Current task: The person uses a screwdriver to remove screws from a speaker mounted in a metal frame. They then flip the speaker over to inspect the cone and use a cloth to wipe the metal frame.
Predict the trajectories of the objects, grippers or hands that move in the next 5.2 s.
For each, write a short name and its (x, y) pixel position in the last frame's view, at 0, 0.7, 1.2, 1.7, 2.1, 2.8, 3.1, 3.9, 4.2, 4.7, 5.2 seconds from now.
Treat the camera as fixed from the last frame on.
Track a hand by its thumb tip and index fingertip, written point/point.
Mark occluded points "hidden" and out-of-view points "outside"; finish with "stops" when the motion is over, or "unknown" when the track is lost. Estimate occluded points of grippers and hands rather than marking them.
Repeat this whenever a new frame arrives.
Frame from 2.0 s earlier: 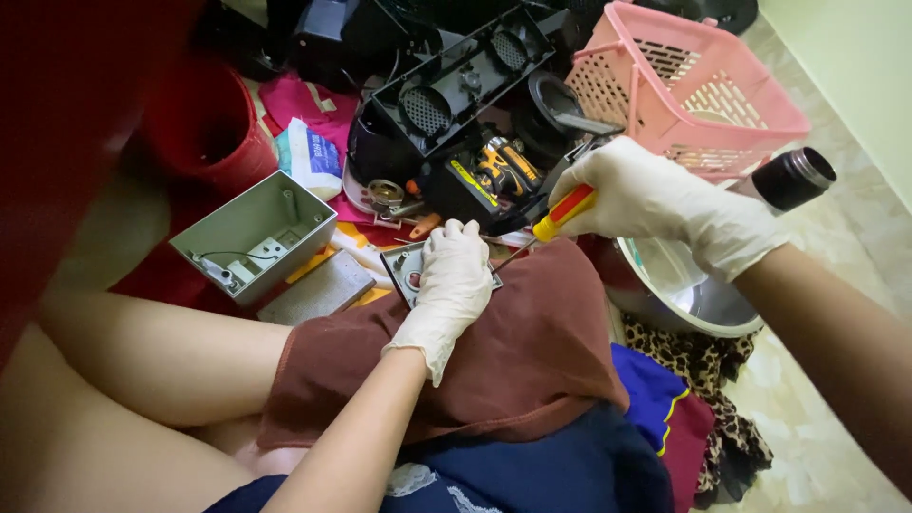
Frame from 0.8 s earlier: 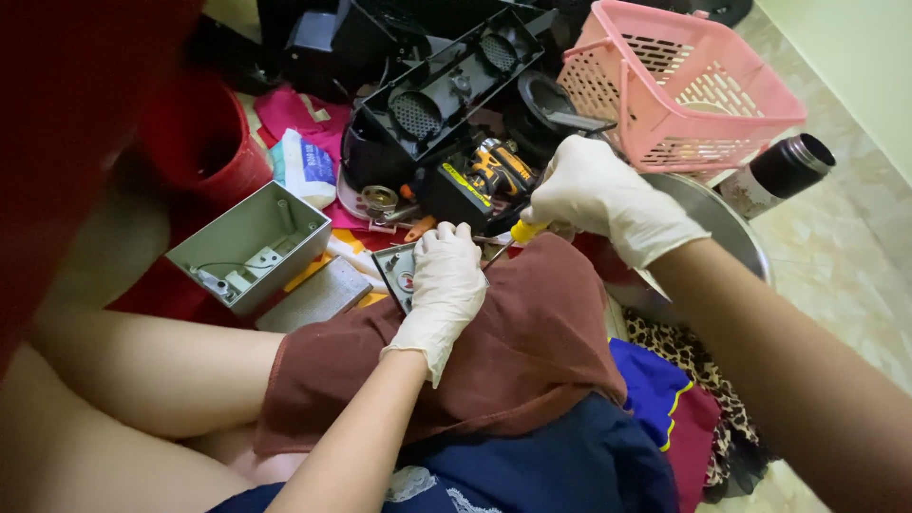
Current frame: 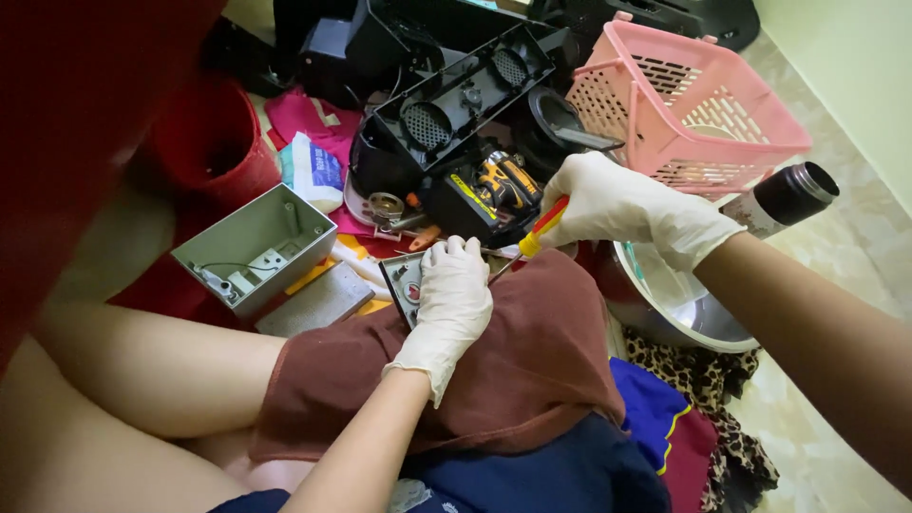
yellow and red screwdriver: (532, 242) (540, 254) (552, 250) (525, 248) (562, 262) (530, 257) (538, 254) (549, 273) (533, 266) (547, 274) (540, 200)
left hand: (483, 273)/(475, 255) (487, 274)/(481, 251) (483, 269)/(474, 253) (475, 269)/(471, 249) (480, 262)/(473, 246) (487, 271)/(478, 248) (489, 270)/(480, 252) (498, 276)/(491, 250) (492, 278)/(489, 254) (491, 269)/(485, 244) (465, 261)/(439, 217)
right hand: (549, 243)/(549, 230) (547, 248)/(533, 223) (555, 255)/(550, 216) (540, 236)/(547, 224) (584, 258)/(574, 228) (558, 274)/(556, 256) (541, 258)/(559, 253) (549, 281)/(558, 262) (552, 275)/(548, 251) (559, 254)/(587, 282) (526, 204)/(537, 187)

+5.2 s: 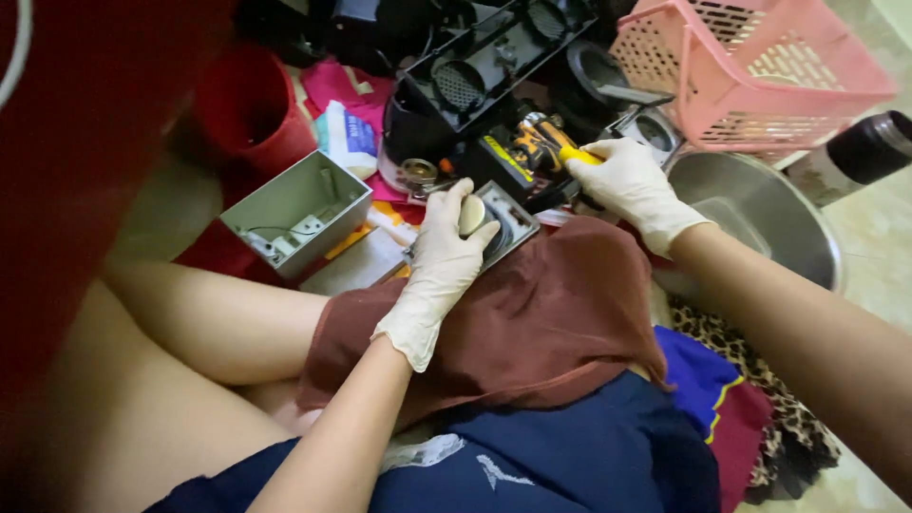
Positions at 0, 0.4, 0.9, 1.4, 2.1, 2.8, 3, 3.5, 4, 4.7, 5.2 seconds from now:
yellow and red screwdriver: (570, 154) (559, 212) stops
speaker in gray metal frame: (483, 232) (505, 226) (533, 246) (513, 267) (507, 278) (486, 282) (468, 281) (485, 249) (574, 260) (578, 266) (514, 268)
left hand: (498, 227)/(471, 184) (532, 246)/(492, 163) (580, 327)/(500, 137) (427, 205)/(425, 210) (432, 216)/(433, 227) (394, 226)/(418, 247) (384, 223)/(405, 241) (520, 257)/(492, 235) (433, 206)/(473, 240) (520, 260)/(511, 290) (527, 294)/(506, 276)
right hand: (564, 169)/(577, 151) (564, 163)/(565, 155) (578, 232)/(548, 219) (577, 261)/(573, 243) (566, 274)/(566, 255) (554, 260)/(538, 246) (502, 272)/(529, 228) (488, 279)/(490, 255) (494, 286)/(501, 247) (499, 278)/(523, 247) (510, 297)/(521, 281)

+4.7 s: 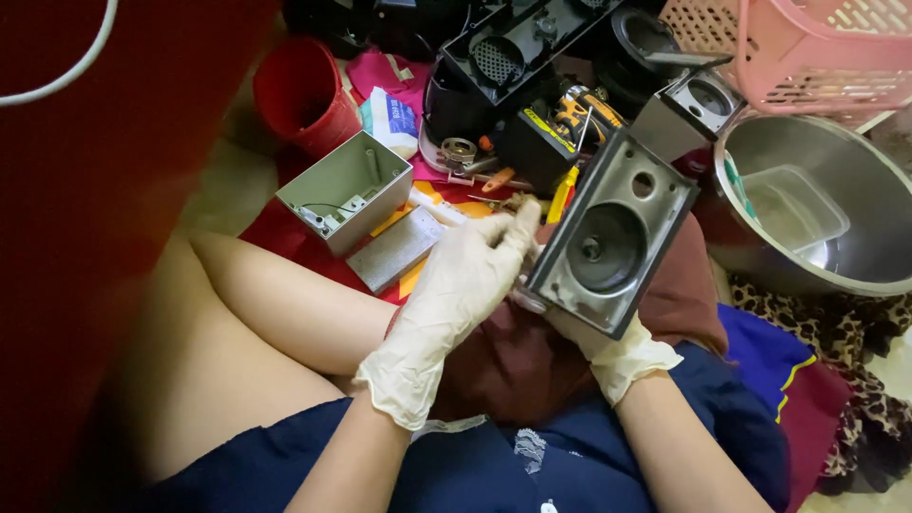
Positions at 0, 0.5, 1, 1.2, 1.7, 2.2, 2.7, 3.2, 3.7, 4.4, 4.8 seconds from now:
speaker in gray metal frame: (613, 234) (545, 239) (538, 240) (547, 240) (522, 221) (502, 246) (507, 251) (495, 249) (467, 251) (473, 251) (447, 267)
brown cloth: (549, 346) (549, 346) (549, 346) (549, 346) (549, 346) (549, 346) (549, 346) (549, 346) (549, 346) (558, 318) (559, 305)
left hand: (540, 218)/(534, 252) (551, 256)/(530, 240) (550, 252)/(516, 250) (554, 252)/(521, 249) (525, 221)/(494, 219) (487, 224)/(490, 232) (500, 223)/(501, 242) (470, 216)/(479, 237) (420, 210)/(449, 238) (424, 202)/(443, 218) (426, 206)/(440, 236)
right hand: (530, 249)/(554, 218) (545, 272)/(558, 258) (557, 261)/(552, 265) (570, 208)/(546, 236) (583, 185)/(516, 246) (499, 253)/(504, 261) (511, 238)/(515, 263) (487, 240)/(508, 186) (460, 245)/(463, 186) (544, 235)/(550, 233) (586, 179)/(585, 197)

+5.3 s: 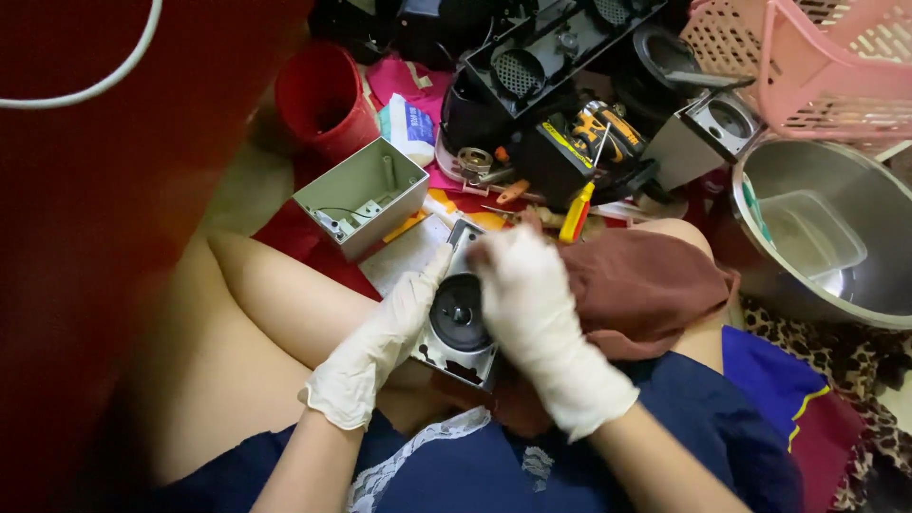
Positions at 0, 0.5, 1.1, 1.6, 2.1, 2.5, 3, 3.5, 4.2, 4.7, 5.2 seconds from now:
speaker in gray metal frame: (462, 304) (456, 303) (457, 298) (450, 246) (551, 268) (574, 235) (454, 222) (490, 243) (668, 244) (651, 295) (613, 298)
brown cloth: (613, 299) (590, 294) (576, 315) (565, 301) (576, 294) (654, 285) (642, 323) (604, 338) (595, 338) stops
left hand: (436, 270)/(448, 264) (448, 255)/(444, 292) (445, 244)/(456, 277) (489, 230)/(515, 247) (522, 232)/(558, 239) (507, 211)/(551, 213) (399, 216)/(430, 214) (435, 215)/(478, 207) (707, 280)/(650, 196) (694, 312)/(682, 250) (539, 255)/(541, 207)
right hand: (487, 255)/(478, 244) (454, 261)/(449, 256) (480, 286)/(465, 252) (668, 256)/(685, 249) (569, 237)/(571, 206) (658, 210)/(626, 210) (855, 265)/(809, 262) (624, 298)/(629, 275) (883, 214)/(754, 186) (861, 247)/(768, 228) (766, 244)/(733, 240)

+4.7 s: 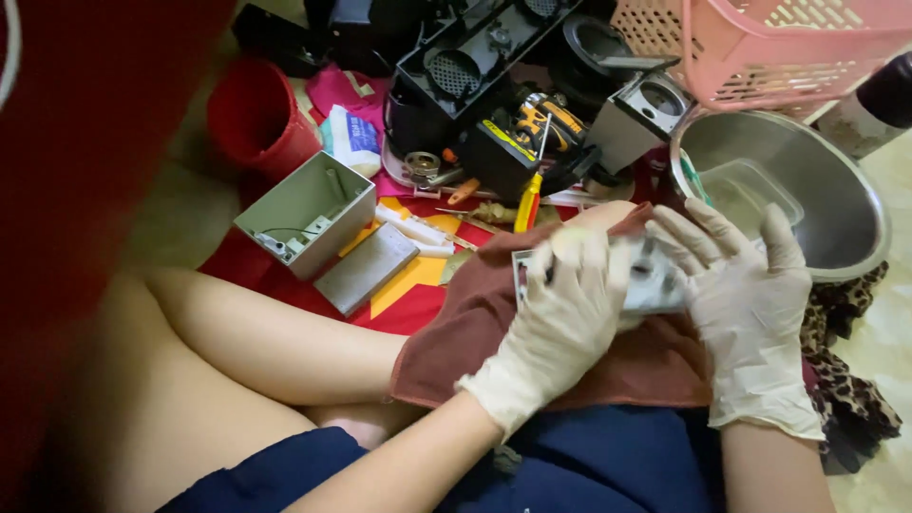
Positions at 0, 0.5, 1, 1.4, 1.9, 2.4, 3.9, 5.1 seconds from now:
speaker in gray metal frame: (601, 278) (567, 280) stops
rectangular silver mesh grille: (366, 268) (366, 268) (362, 256) (387, 220) (373, 200) (366, 212) (384, 262) (385, 273)
small yellow-green scouring pad: (546, 217) (546, 217) (546, 217) (546, 217) (544, 220) hidden (386, 273) (387, 255)
left hand: (634, 290)/(614, 231) (485, 249)/(482, 202) (387, 245)/(371, 220) (410, 248)/(371, 205) (394, 217)/(377, 196) (350, 195)/(378, 197) (359, 238)/(397, 233) (361, 243)/(398, 237)
right hand: (770, 214)/(694, 204) (691, 219)/(664, 218) (698, 152)/(692, 154) (623, 137)/(623, 136) (539, 225)/(555, 225) (531, 225)/(548, 223) (405, 276)/(370, 263) (406, 264)/(376, 258)

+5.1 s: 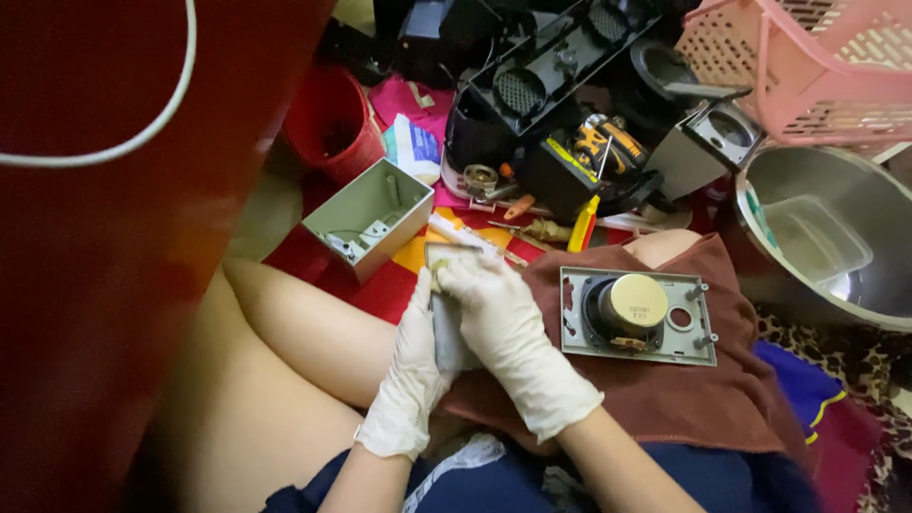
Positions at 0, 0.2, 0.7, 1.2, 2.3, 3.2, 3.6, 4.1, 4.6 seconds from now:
rectangular silver mesh grille: (456, 305) (445, 300) (445, 297) (448, 288) (460, 282) (445, 281) stops
small yellow-green scouring pad: (440, 271) (428, 298) (434, 299) (448, 295) (463, 307) (452, 305) (461, 283) (454, 294) (456, 306)
left hand: (422, 263)/(458, 259) (417, 262)/(455, 258) (406, 266)/(442, 261) (399, 252)/(427, 255) (423, 246)/(448, 261) (408, 255)/(437, 265) (414, 257)/(443, 274) stops
right hand: (464, 286)/(434, 278) (457, 304)/(424, 297) (440, 314)/(432, 304) (435, 294)/(469, 275) (448, 301)/(456, 283) (442, 296)/(458, 273) (449, 284)/(467, 264) (440, 295)/(460, 264) (441, 305)/(461, 267)

